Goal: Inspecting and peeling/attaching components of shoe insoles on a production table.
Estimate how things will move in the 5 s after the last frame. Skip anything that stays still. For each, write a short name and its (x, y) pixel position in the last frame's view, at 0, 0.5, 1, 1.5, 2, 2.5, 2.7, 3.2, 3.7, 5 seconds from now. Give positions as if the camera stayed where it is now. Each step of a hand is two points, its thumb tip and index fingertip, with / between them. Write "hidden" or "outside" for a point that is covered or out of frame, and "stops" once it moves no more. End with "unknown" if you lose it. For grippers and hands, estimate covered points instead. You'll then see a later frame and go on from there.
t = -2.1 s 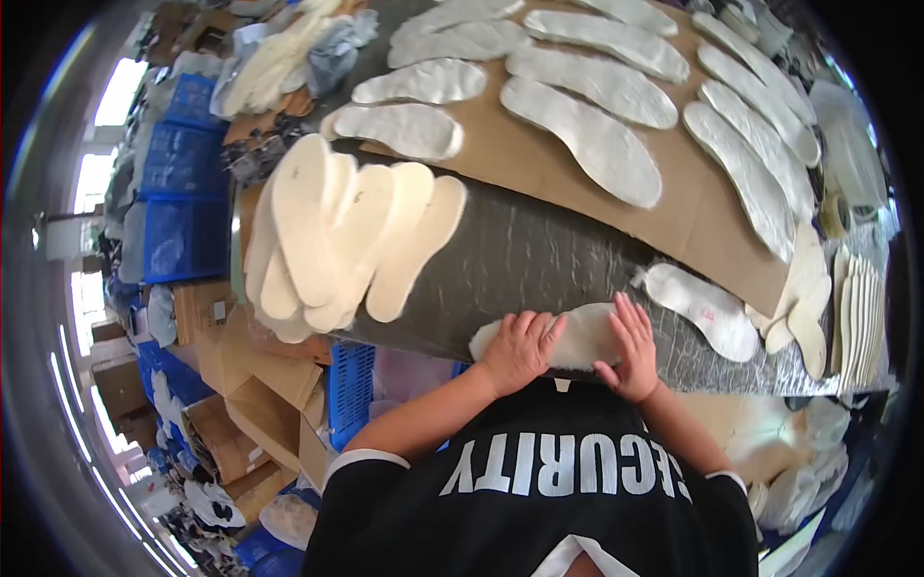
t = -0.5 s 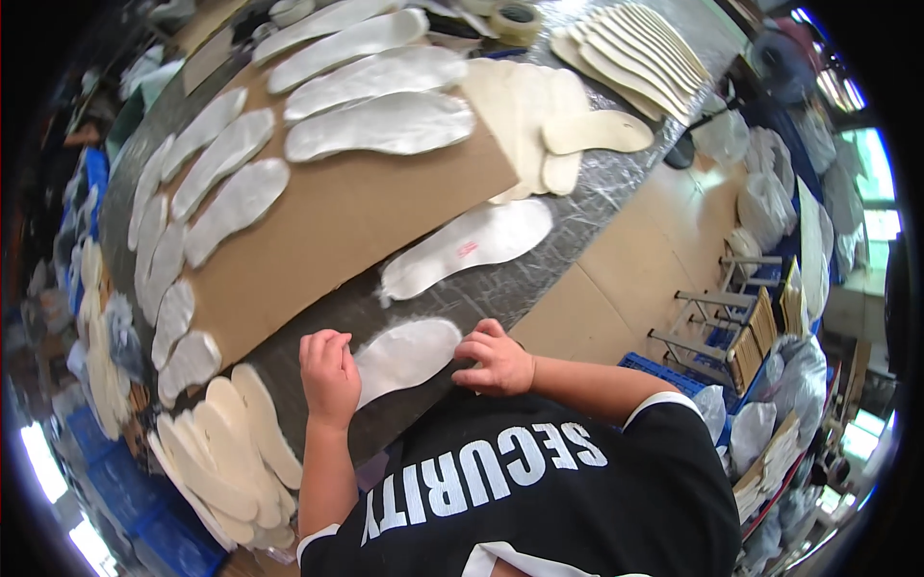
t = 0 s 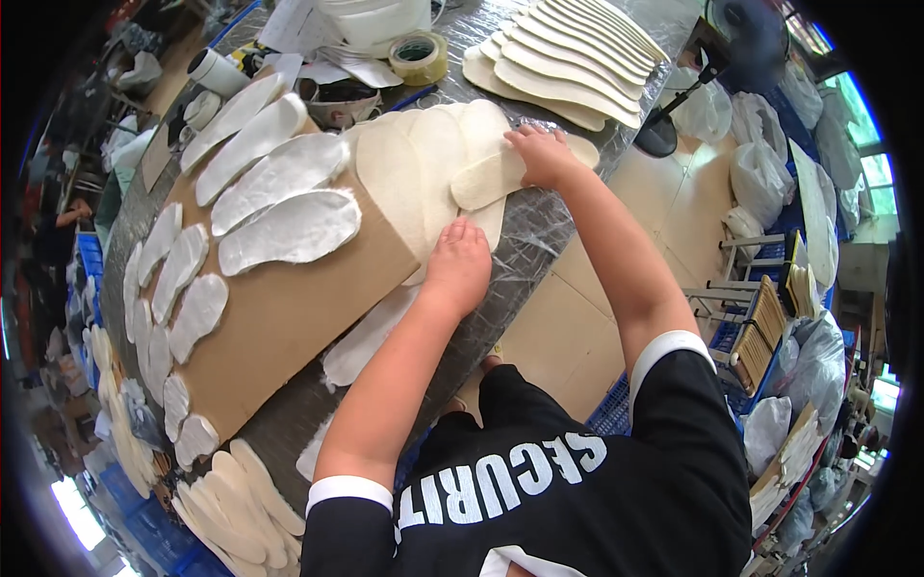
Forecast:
cream felt insole marked 6: (520, 169) (564, 249) (462, 399) (366, 481) (337, 462) (356, 437) stops
left hand: (475, 256)/(476, 231) (466, 221)/(466, 217) (437, 450)/(443, 397) (342, 524)/(365, 489) (342, 501)/(307, 471) (346, 473)/(329, 447) (342, 470)/(328, 445) unknown
right hand: (529, 164)/(507, 132) (591, 243)/(578, 238) (498, 387)/(496, 341) (408, 431)/(408, 425) (409, 425)/(405, 403) (415, 426)/(398, 404) (415, 425)/(397, 405) (412, 425)/(394, 405) (411, 425)/(392, 405) (406, 455)/(373, 410)

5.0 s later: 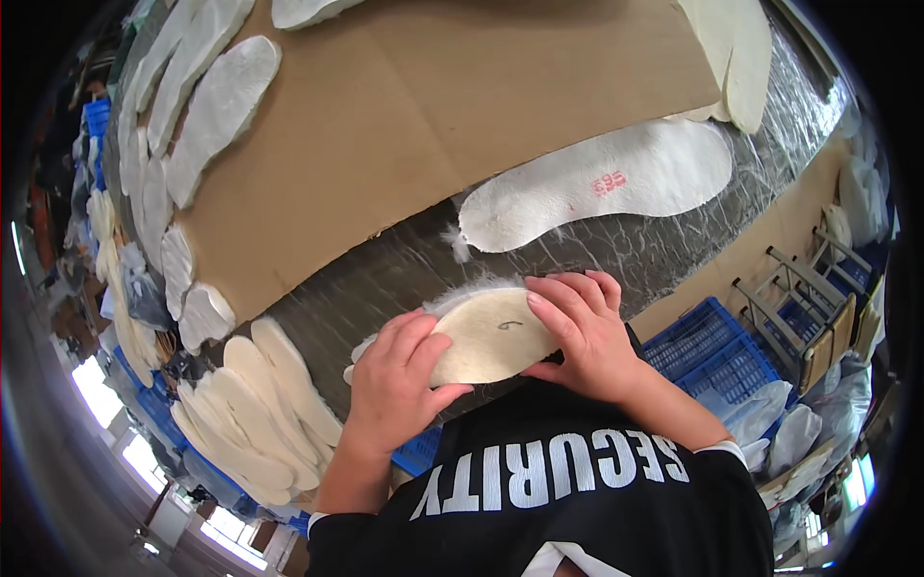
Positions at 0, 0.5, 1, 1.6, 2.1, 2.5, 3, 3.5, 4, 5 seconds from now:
white fleece insole liner: (465, 291) (465, 291) (465, 291) (465, 291) (428, 319) (426, 318) (416, 319) (403, 319) (391, 318) (492, 424)
cream felt insole marked 6: (476, 339) (479, 339) (467, 333) (480, 327) (453, 343) (453, 343) (451, 337) (449, 329) (463, 320) (553, 384)
left hand: (460, 389)/(446, 342) (461, 387)/(445, 331) (454, 380)/(445, 322) (387, 364)/(384, 351) (402, 346)/(411, 342) (397, 343)/(408, 341) (397, 342)/(406, 342) (392, 351)/(401, 353) (387, 348)/(386, 349) (433, 396)/(428, 397)
right hand: (532, 367)/(521, 299) (538, 377)/(522, 299) (475, 396)/(437, 308) (442, 395)/(390, 359) (458, 369)/(397, 334) (461, 365)/(394, 328) (458, 360)/(394, 326) (457, 351)/(397, 315) (451, 342)/(402, 307) (485, 378)/(470, 326)

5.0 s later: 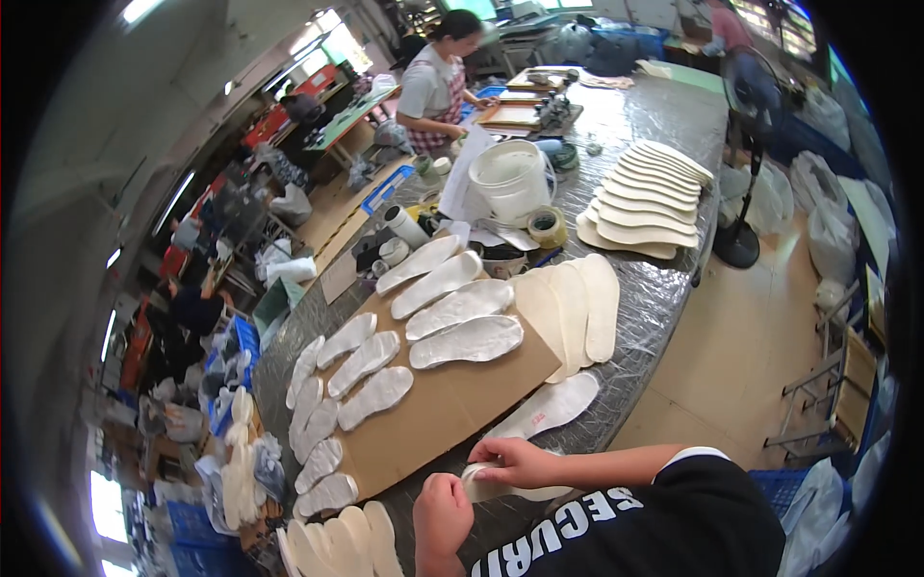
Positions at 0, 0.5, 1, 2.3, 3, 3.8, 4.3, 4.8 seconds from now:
white fleece insole liner: (472, 476) hidden hidden (572, 413) (537, 451) (481, 474) (458, 482) (452, 500)
cream felt insole marked 6: (508, 486) (584, 429) (596, 422) (596, 417) (552, 454) (476, 491) (475, 501) (467, 513)
left hand: (457, 482)/(456, 484) (568, 431)/(561, 429) (584, 424)/(578, 421) (554, 416)/(553, 421) (508, 461)/(514, 462) (380, 532)/(387, 534) (404, 536)/(412, 537) (431, 541)/(435, 541)
right hand: (477, 478)/(474, 465) (588, 432)/(584, 419) (600, 427)/(596, 415) (654, 318)/(646, 273) (567, 465)/(534, 449) (517, 450)/(509, 454) (520, 471)/(517, 460) (498, 512)/(482, 493)

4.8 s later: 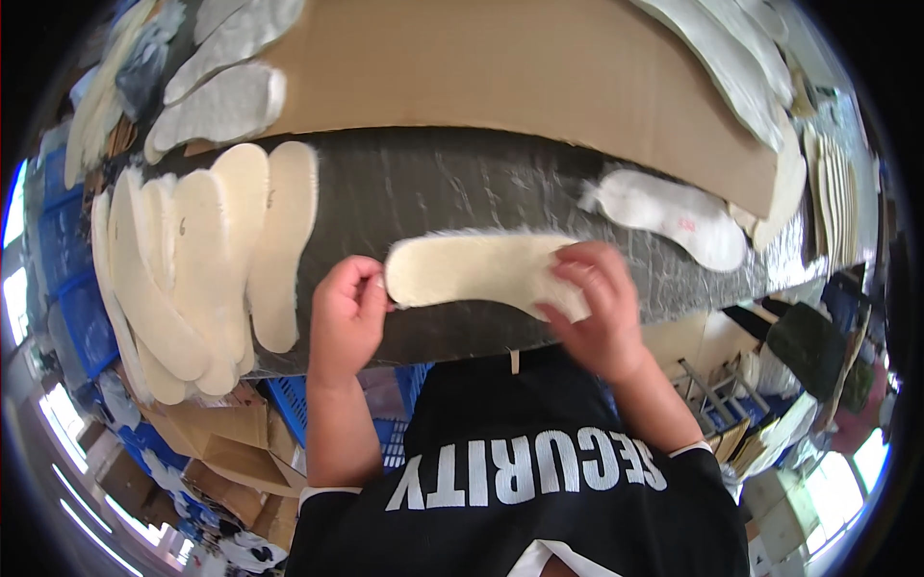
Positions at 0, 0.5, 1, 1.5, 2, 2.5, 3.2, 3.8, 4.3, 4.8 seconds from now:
white fleece insole liner: (484, 232) (421, 257) (426, 274) (447, 278) (423, 254) (424, 251) (419, 259) (415, 261) (434, 255) (513, 336)
cream felt insole marked 6: (488, 270) (482, 281) (491, 286) (503, 286) (489, 279) (494, 279) (491, 271) (480, 266) (479, 271) (503, 315)
left hand: (379, 275)/(384, 278) (397, 282)/(392, 279) (390, 268)/(393, 265) (397, 267)/(392, 270) (402, 274)/(399, 276) (399, 271)/(399, 273) (400, 276)/(399, 275) (401, 267)/(401, 262) (424, 277)/(417, 263) (448, 301)/(429, 263)
right hand: (543, 304)/(556, 267) (446, 313)/(415, 263) (447, 331)/(432, 283) (455, 357)/(451, 326) (447, 309)/(412, 273) (446, 303)/(412, 269) (442, 268)/(439, 252) (439, 270)/(434, 253) (443, 260)/(445, 254) (431, 232)/(419, 260)

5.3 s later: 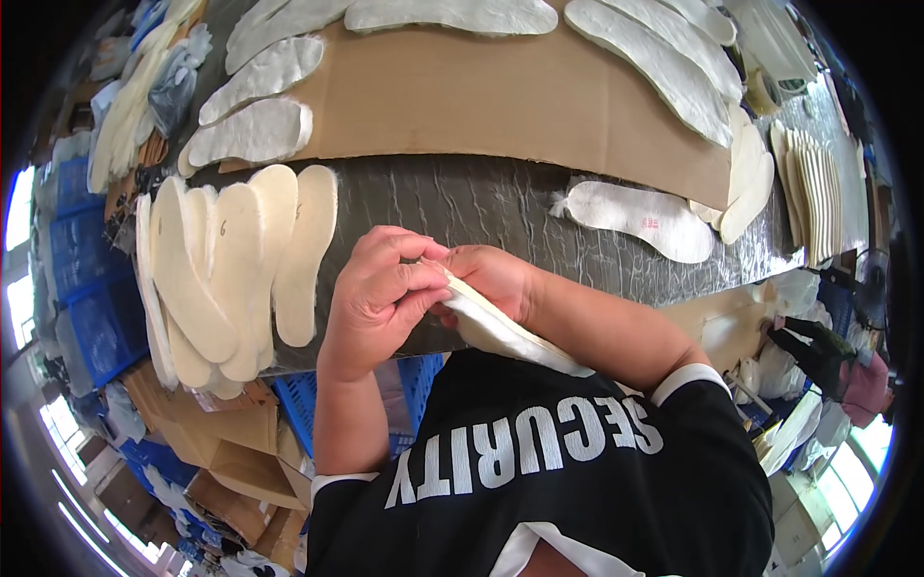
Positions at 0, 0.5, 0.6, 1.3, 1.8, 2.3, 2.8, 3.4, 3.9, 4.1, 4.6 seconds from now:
white fleece insole liner: (505, 335) (508, 316) (507, 320) (512, 321) (500, 334) (476, 335) (465, 335) (466, 345) (490, 347) (491, 347) (495, 352)
cream felt insole marked 6: (502, 316) (477, 270) (475, 268) (466, 261) (448, 295) (457, 288) (462, 308) (464, 323) (484, 318) (483, 317) (492, 325)
left hand: (444, 295)/(440, 285) (452, 273)/(454, 267) (456, 279)/(455, 275) (451, 289)/(451, 282) (457, 333)/(460, 328) (423, 288)/(423, 283) (420, 297)/(417, 300) (448, 330)/(436, 325) (483, 369)/(446, 331) (479, 350)/(455, 335) (472, 340)/(460, 339)
right hand: (423, 256)/(408, 275) (453, 247)/(441, 256) (454, 249)/(446, 257) (457, 254)/(462, 267) (442, 279)/(445, 288) (469, 338)/(453, 312) (474, 353)/(458, 315) (469, 353)/(466, 332) (500, 337)/(500, 330) (503, 337)/(504, 328) (496, 348)/(499, 331)

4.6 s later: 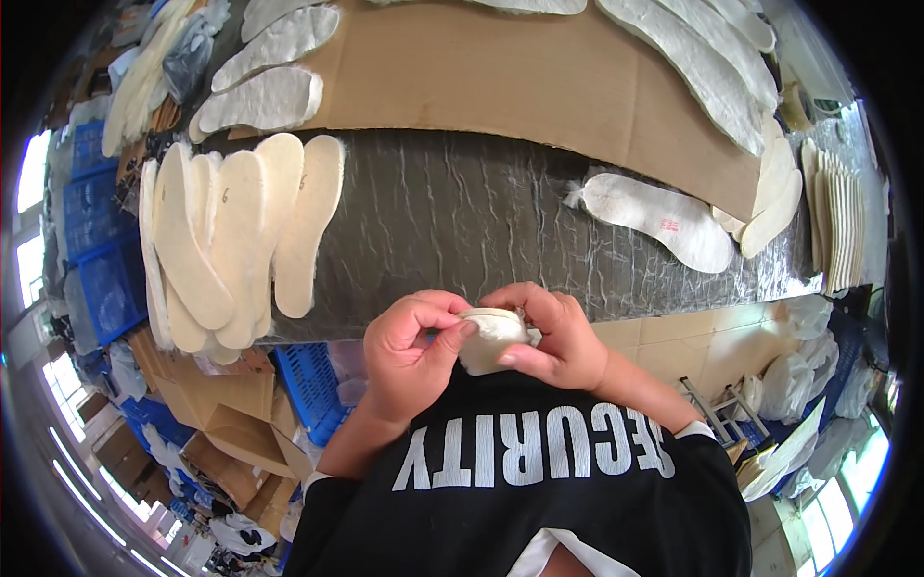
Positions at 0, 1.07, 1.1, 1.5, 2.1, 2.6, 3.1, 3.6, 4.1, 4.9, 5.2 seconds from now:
white fleece insole liner: (491, 343) (538, 290) (537, 292) (510, 291) (505, 284) (477, 299) (467, 310) (462, 303) (462, 303) (466, 270) (459, 258)
cream felt insole marked 6: (491, 314) (535, 270) (535, 272) (526, 265) (531, 258) (526, 284) (520, 301) (516, 296) (473, 288) (471, 270) (461, 258)
left hand: (468, 328)/(456, 326) (491, 327)/(493, 296) (490, 325)/(492, 295) (515, 288)/(511, 271) (518, 280)/(521, 272) (511, 296)/(518, 288) (515, 320)/(517, 313) (509, 315)/(517, 311) (508, 320)/(513, 315) (506, 250)/(501, 247) (488, 232)/(481, 230)
right hand: (492, 340)/(497, 321) (608, 252)/(591, 228) (596, 262)/(585, 230) (552, 285)/(559, 265) (548, 287)/(557, 272) (554, 280)/(539, 285) (529, 305)/(523, 306) (518, 294)/(516, 300) (519, 307)/(517, 303) (697, 248)/(690, 242) (717, 231)/(728, 220)

